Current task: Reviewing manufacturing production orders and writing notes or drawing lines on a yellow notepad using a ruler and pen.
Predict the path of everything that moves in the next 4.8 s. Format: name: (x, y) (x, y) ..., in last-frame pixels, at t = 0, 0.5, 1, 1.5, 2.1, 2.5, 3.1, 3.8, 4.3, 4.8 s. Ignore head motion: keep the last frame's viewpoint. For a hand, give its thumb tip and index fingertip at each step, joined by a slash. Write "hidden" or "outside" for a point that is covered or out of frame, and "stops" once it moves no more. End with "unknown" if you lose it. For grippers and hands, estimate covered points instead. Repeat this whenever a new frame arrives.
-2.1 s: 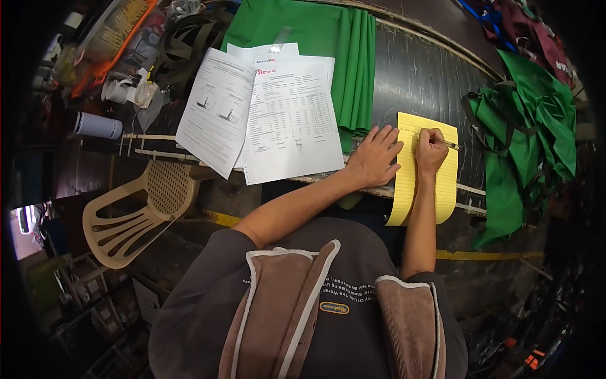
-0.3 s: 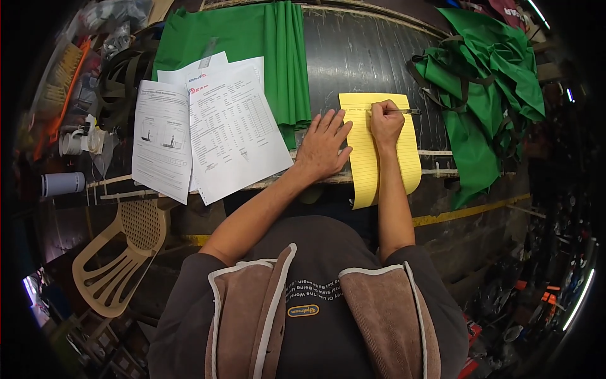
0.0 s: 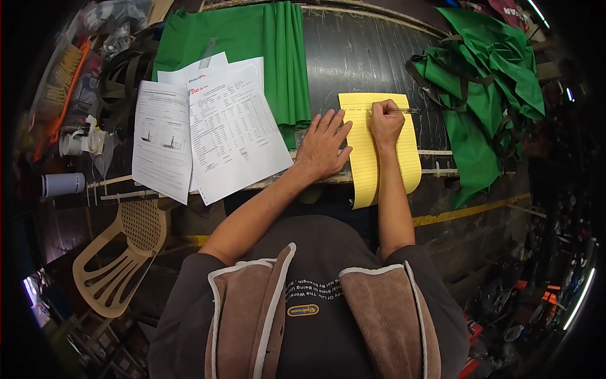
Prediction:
black and silver pen: (396, 111) (396, 111) (398, 110) (435, 175) (421, 175) (422, 172) (415, 169) (372, 118) (364, 118) (367, 121)
yellow lined notepad paper: (382, 148) (382, 148) (382, 148) (383, 144) (377, 126) (374, 123) (372, 131) stops
right hand: (377, 103)/(374, 107) (377, 103)/(375, 107) (377, 103)/(375, 107) (434, 155)/(440, 149) (415, 154)/(421, 149) (413, 151)/(418, 146) (406, 154)/(409, 145) (369, 107)/(368, 92) (361, 105)/(360, 92) (365, 106)/(362, 95)

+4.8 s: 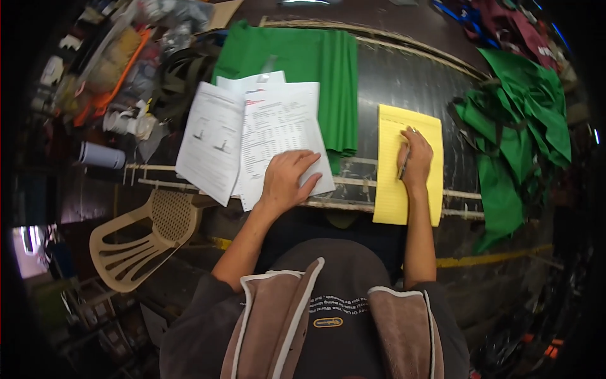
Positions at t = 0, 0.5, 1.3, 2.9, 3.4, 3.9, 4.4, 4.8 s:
black and silver pen: (406, 157) (404, 155) (440, 178) (424, 193) (410, 166) (411, 180) stops
yellow lined notepad paper: (409, 164) (409, 164) (409, 164) (406, 175) (398, 150) (402, 152) stops
clear plastic ruler: (266, 72) (264, 72) (396, 31) (389, 181) (382, 140) (382, 152) stops
left hand: (315, 175)/(316, 155) (263, 70)/(255, 68) (402, 50)/(398, 51) (386, 186)/(395, 159) (379, 142)/(382, 111) (380, 145)/(387, 109) (381, 150)/(389, 111) (381, 151)/(390, 112)
right hand: (406, 143)/(404, 132) (404, 141)/(403, 129) (430, 153)/(432, 144) (414, 182)/(421, 165) (399, 155)/(409, 138) (401, 167)/(411, 151) stops

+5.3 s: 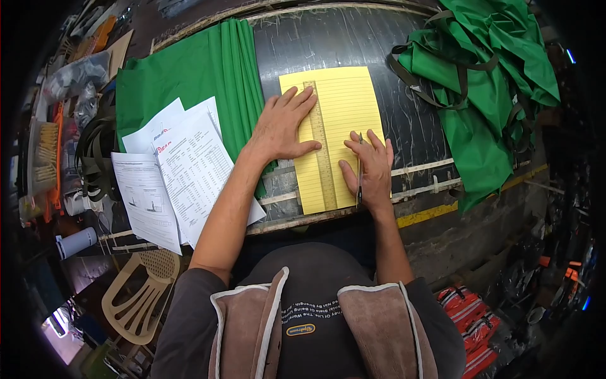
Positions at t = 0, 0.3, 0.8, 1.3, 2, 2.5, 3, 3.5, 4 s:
black and silver pen: (360, 171) (359, 171) (359, 171) (359, 172) (361, 169) (357, 177) (363, 147) (348, 105) (353, 106)
clear plastic ruler: (320, 145) (319, 145) (321, 145) (321, 147) (321, 146) (330, 149) (329, 118) (323, 91) (323, 88)
left hand: (314, 143)/(312, 94) (314, 143)/(312, 93) (315, 143)/(312, 95) (315, 144)/(313, 95) (316, 149)/(312, 92) (326, 154)/(315, 99) (278, 135)/(270, 115) (275, 107)/(275, 98) (274, 107)/(277, 99)
right hand: (343, 163)/(347, 141) (342, 163)/(347, 141) (332, 171)/(347, 141) (331, 172)/(347, 142) (334, 169)/(348, 138) (340, 167)/(346, 145) (360, 129)/(354, 120) (335, 94)/(334, 87) (342, 89)/(343, 82)

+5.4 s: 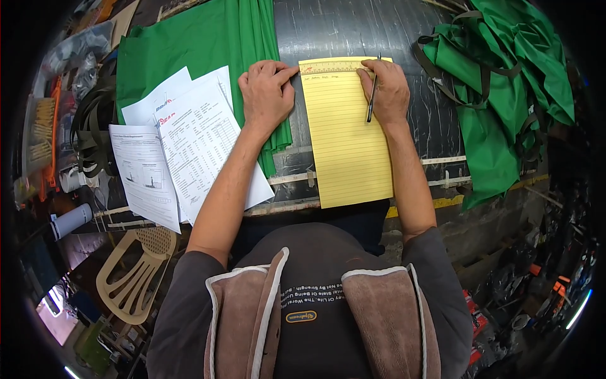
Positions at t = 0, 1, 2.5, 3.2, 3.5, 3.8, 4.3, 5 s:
right hand: (360, 71)/(365, 62) (362, 70)/(366, 64) (365, 71)/(358, 61) (365, 80)/(359, 76) stops

